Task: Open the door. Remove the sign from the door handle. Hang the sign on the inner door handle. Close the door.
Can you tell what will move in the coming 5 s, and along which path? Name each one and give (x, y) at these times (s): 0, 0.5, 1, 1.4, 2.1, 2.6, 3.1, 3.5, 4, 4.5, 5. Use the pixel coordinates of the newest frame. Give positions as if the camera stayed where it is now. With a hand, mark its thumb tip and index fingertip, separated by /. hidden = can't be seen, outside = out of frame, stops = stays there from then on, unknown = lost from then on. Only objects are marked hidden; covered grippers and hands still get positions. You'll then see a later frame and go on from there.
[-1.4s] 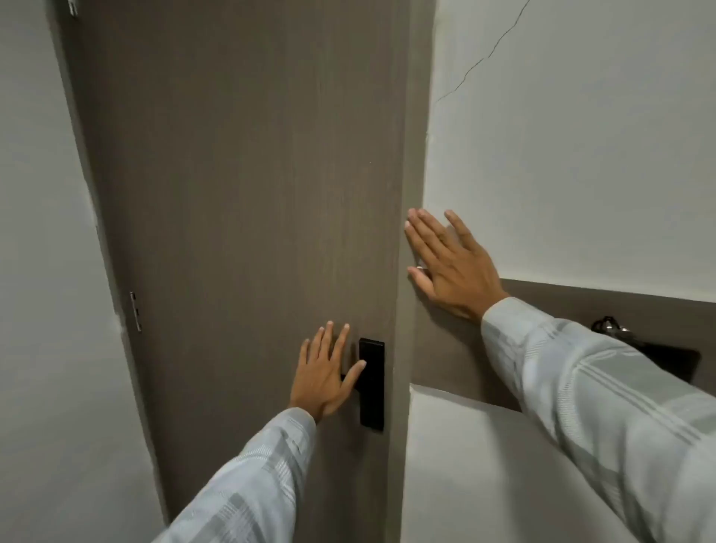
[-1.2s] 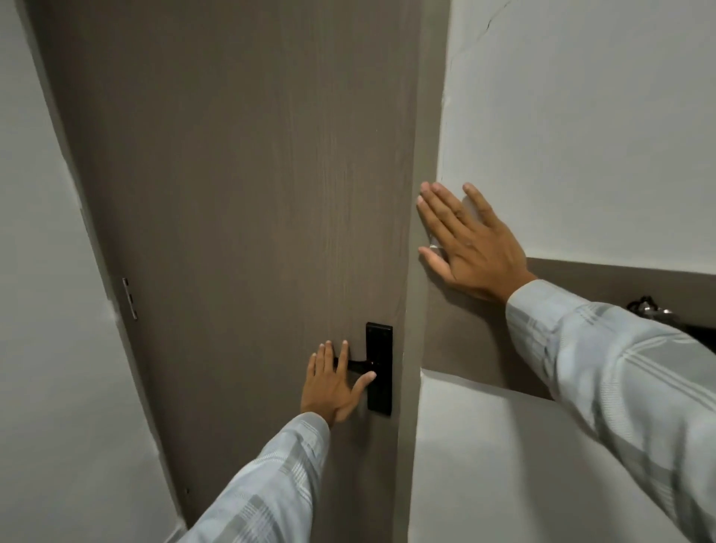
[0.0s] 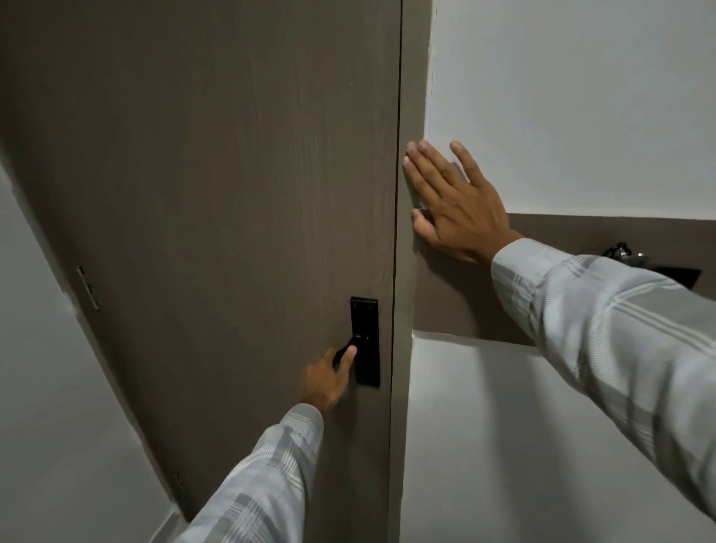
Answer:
brown wooden door: (241, 246) (234, 245) (239, 278) (215, 307) (145, 340) (145, 340) (145, 340) (145, 340) (145, 340) (145, 340) (125, 312)
white door hanger sign: hidden hidden (650, 535) (650, 535) (378, 526) outside outside outside outside hidden hidden
left hand: (351, 348)/(343, 357) (325, 363)/(315, 363) (285, 410)/(246, 371) (294, 438)/(245, 377) (345, 535)/(313, 473) outside outside outside outside (531, 490)/(506, 435) outside/(164, 486)
right hand: (416, 201)/(414, 146) (419, 214)/(419, 159) (387, 291)/(382, 247) (306, 420)/(310, 380) (301, 458)/(316, 467) outside outside outside outside (581, 440)/(564, 398) (132, 350)/(127, 236)

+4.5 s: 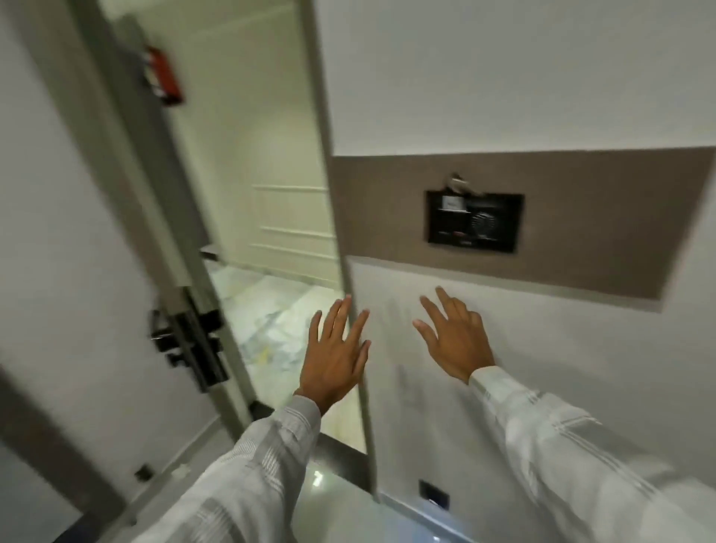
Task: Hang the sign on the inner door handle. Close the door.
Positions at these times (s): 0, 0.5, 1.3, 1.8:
brown wooden door: (151, 241) (102, 203) (199, 186) (216, 182)
left hand: (368, 344)/(366, 314) (171, 332)/(136, 294) (288, 288)/(264, 248) (325, 258)/(309, 226)
right hand: (419, 321)/(424, 297) (105, 212)/(100, 159) (251, 172)/(246, 133) (297, 163)/(302, 126)

